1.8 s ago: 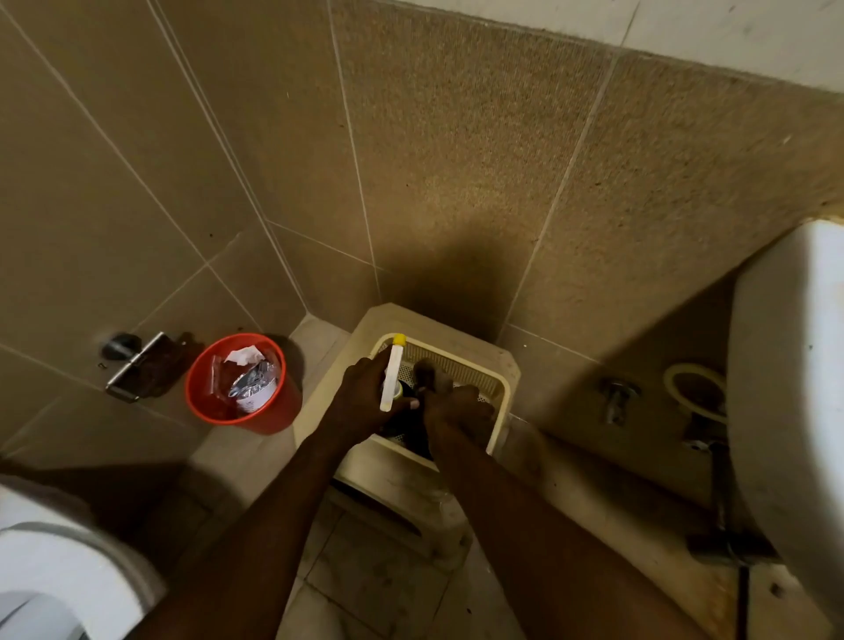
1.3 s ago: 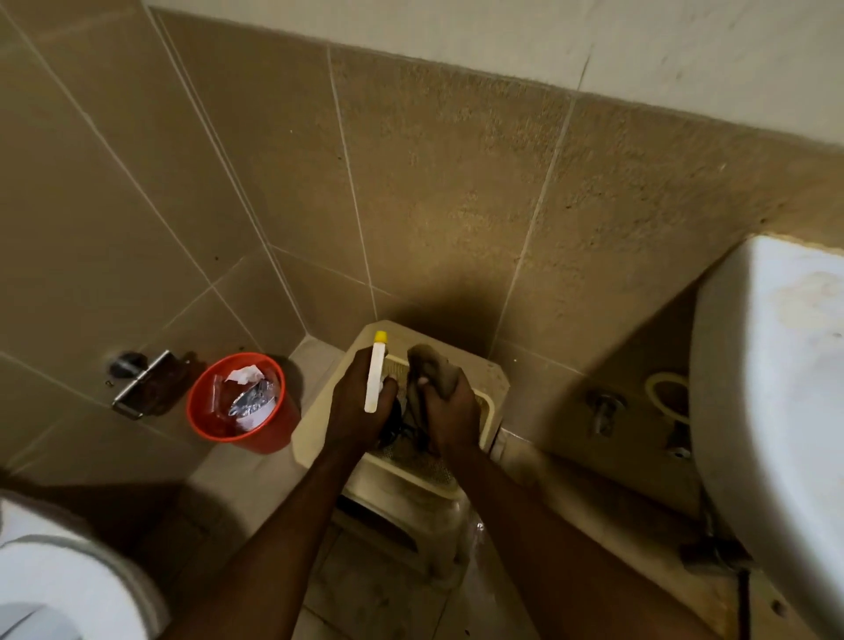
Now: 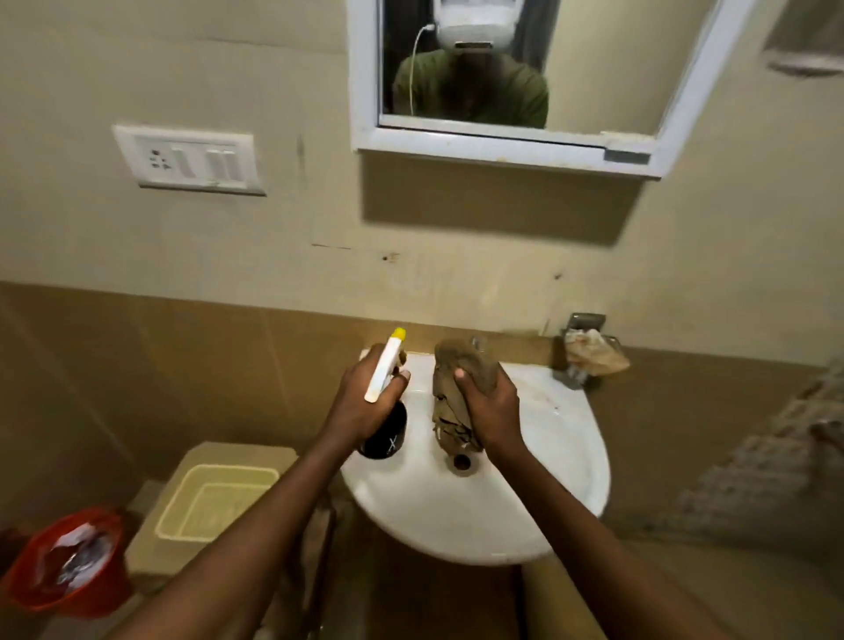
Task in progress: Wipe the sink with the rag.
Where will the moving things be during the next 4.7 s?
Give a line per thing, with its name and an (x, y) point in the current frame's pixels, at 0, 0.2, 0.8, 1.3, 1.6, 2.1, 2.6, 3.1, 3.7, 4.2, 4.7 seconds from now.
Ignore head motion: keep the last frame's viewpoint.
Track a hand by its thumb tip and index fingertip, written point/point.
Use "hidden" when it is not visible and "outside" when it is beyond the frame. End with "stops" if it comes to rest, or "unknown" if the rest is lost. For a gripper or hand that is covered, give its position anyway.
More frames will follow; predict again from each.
black spray bottle with white and yellow nozzle: (384, 406) (486, 439) (535, 462) (515, 446) (506, 435) (489, 438) (488, 435) (490, 437) (499, 444) (485, 438) (476, 441)
brown rag: (456, 392) (563, 417) (622, 429) (587, 400) (555, 382) (527, 371) (498, 371) (504, 377) (541, 402) (505, 396) (513, 398)
left hand: (404, 372)/(403, 365) (511, 409)/(507, 402) (548, 428)/(546, 436) (529, 419)/(525, 425) (520, 408)/(517, 413) (502, 410)/(496, 416) (502, 408)/(499, 412) (504, 409)/(501, 413) (512, 417)/(511, 423) (498, 411)/(496, 415) (488, 415)/(485, 420)
right hand: (457, 370)/(464, 361) (566, 398)/(571, 395) (619, 416)/(621, 409) (588, 399)/(591, 396) (563, 385)/(569, 388) (527, 370)/(531, 363) (496, 373)/(490, 362) (505, 376)/(498, 367) (547, 401)/(549, 399) (504, 397)/(496, 391) (516, 402)/(509, 393)

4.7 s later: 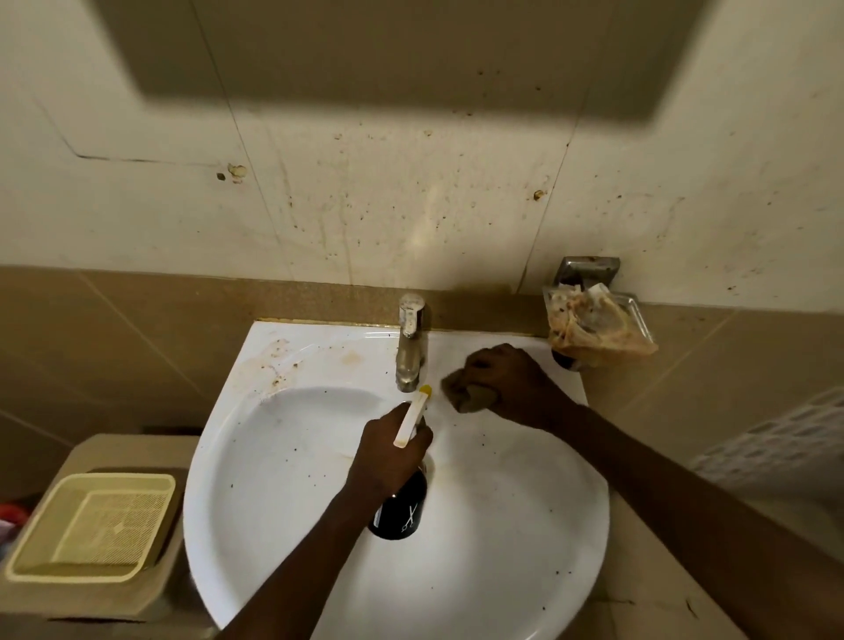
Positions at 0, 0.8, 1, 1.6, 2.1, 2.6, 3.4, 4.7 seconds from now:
black spray bottle with white and yellow nozzle: (400, 472) (419, 472) (412, 478) (447, 484) (436, 496) (423, 506) (415, 501) (442, 519)
brown rag: (468, 391) (491, 360) (470, 349) (522, 372) (513, 402) (536, 428) (506, 407) (541, 445)
left hand: (421, 428)/(417, 436) (440, 430)/(431, 441) (431, 436)/(428, 443) (479, 444)/(467, 453) (466, 456)/(454, 469) (453, 476)/(444, 488) (441, 470)/(427, 473) (480, 490)/(467, 492)
right hand: (472, 396)/(462, 382) (494, 360)/(500, 352) (469, 350)/(470, 336) (522, 372)/(520, 363) (522, 391)/(520, 392) (521, 455)/(520, 445) (484, 452)/(484, 442) (540, 441)/(556, 445)

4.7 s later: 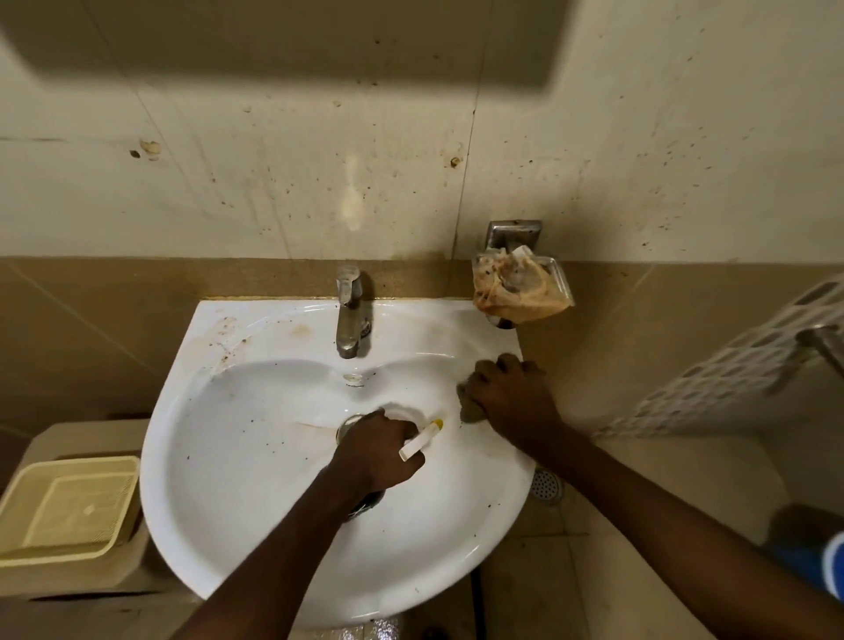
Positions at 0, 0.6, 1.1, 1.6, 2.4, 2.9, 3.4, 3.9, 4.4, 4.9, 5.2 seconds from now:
black spray bottle with white and yellow nozzle: (386, 470) (349, 478) (390, 469) (385, 481) (324, 507) (349, 508) (382, 527) (371, 542) (359, 547) (378, 558) (332, 563)
brown rag: (479, 399) (447, 390) (469, 398) (486, 379) (440, 427) (471, 426) (484, 442) (484, 441) (457, 503) (486, 476) (433, 524)
left hand: (420, 442)/(410, 445) (383, 440)/(378, 439) (430, 444)/(419, 442) (428, 458)/(415, 453) (366, 476)/(355, 469) (389, 486)/(376, 487) (432, 505)/(416, 504) (414, 515)/(395, 523) (404, 541)/(388, 539) (425, 552)/(405, 551) (380, 554)/(367, 552)
right hand: (478, 395)/(492, 398) (431, 429)/(432, 421) (478, 412)/(491, 411) (483, 383)/(490, 379) (448, 429)/(447, 419) (472, 438)/(486, 425) (489, 440)/(491, 432) (496, 473)/(498, 457) (461, 506)/(460, 491) (495, 483)/(495, 470) (437, 516)/(446, 507)

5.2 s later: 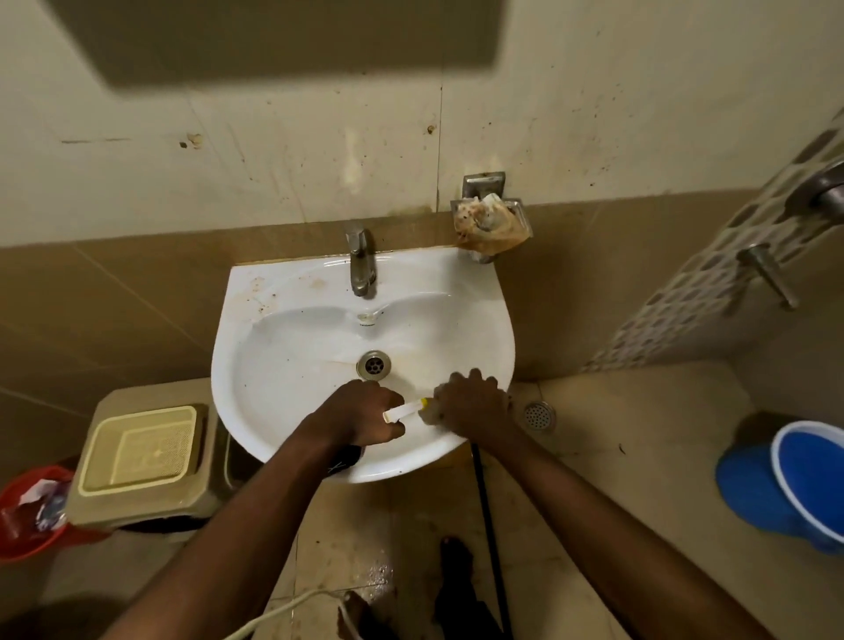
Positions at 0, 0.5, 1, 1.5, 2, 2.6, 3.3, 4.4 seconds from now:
black spray bottle with white and yellow nozzle: (368, 430) (369, 412) (351, 415) (354, 394) (366, 398) (381, 395) (380, 419) (378, 428)
brown rag: (438, 410) (453, 373) (438, 387) (439, 316) (446, 327) (467, 376) (468, 352) (463, 398)
left hand: (401, 423)/(392, 422) (401, 399)/(395, 391) (381, 401)/(372, 393) (385, 406)/(372, 394) (401, 395)/(393, 381) (415, 388)/(413, 370) (410, 408)/(397, 403) (408, 422)/(395, 417)
right hand: (440, 403)/(447, 400) (452, 370)/(463, 366) (431, 388)/(442, 379) (430, 329)/(428, 332) (441, 355)/(440, 346) (475, 382)/(481, 375) (485, 374)/(487, 367) (463, 411)/(458, 395)

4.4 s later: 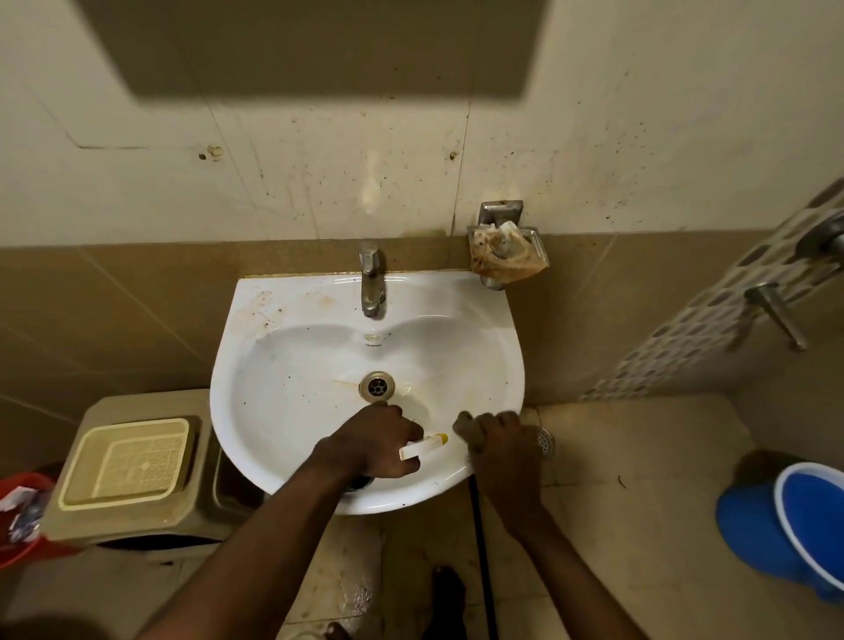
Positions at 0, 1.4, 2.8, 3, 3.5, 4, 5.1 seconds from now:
black spray bottle with white and yellow nozzle: (384, 458) (388, 443) (347, 440) (332, 436) (327, 421) (359, 422) (294, 404)
brown rag: (472, 429) (473, 381) (430, 446) (471, 395) (432, 378) (456, 419) (406, 364)
left hand: (415, 453)/(402, 448) (428, 440)/(418, 423) (383, 452)/(383, 433) (371, 444)/(367, 428) (366, 424)/(356, 413) (392, 433)/(393, 422) (330, 412)/(332, 398)
right hand: (472, 443)/(466, 426) (493, 400)/(493, 398) (427, 448)/(434, 445) (480, 398)/(482, 400) (420, 386)/(438, 378) (463, 436)/(467, 437) (412, 376)/(412, 359)

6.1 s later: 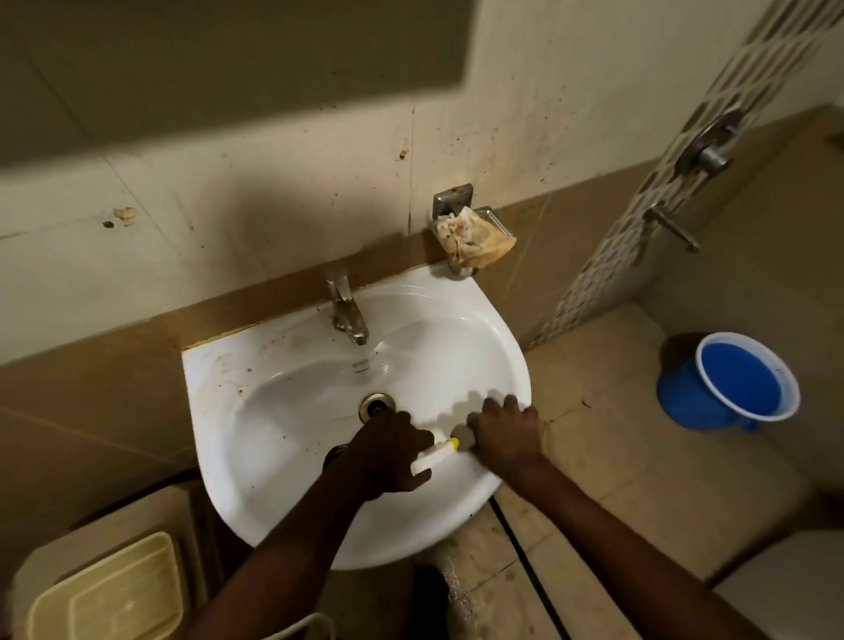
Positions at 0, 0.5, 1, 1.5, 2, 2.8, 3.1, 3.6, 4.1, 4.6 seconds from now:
black spray bottle with white and yellow nozzle: (392, 459) (386, 465) (346, 463) (355, 472) (325, 489) (290, 487) (298, 482) (298, 480) (309, 494) (304, 486)
brown rag: (468, 435) (474, 419) (456, 419) (449, 452) (471, 422) (399, 422) (399, 467) (397, 491) (446, 453) (382, 503)
left hand: (431, 461)/(421, 443) (424, 469)/(412, 453) (386, 465)/(378, 451) (397, 483)/(390, 462) (370, 499)/(368, 476) (339, 488)/(332, 471) (347, 482)/(344, 464) (343, 489)/(345, 467) (348, 506)/(341, 494) (344, 494)/(345, 478)
right hand: (478, 436)/(477, 429) (491, 420)/(491, 420) (468, 416)/(472, 410) (460, 450)/(464, 443) (488, 422)/(490, 420) (396, 426)/(404, 416) (394, 470)/(406, 459) (406, 499)/(414, 485) (467, 462)/(468, 463) (392, 510)/(398, 500)

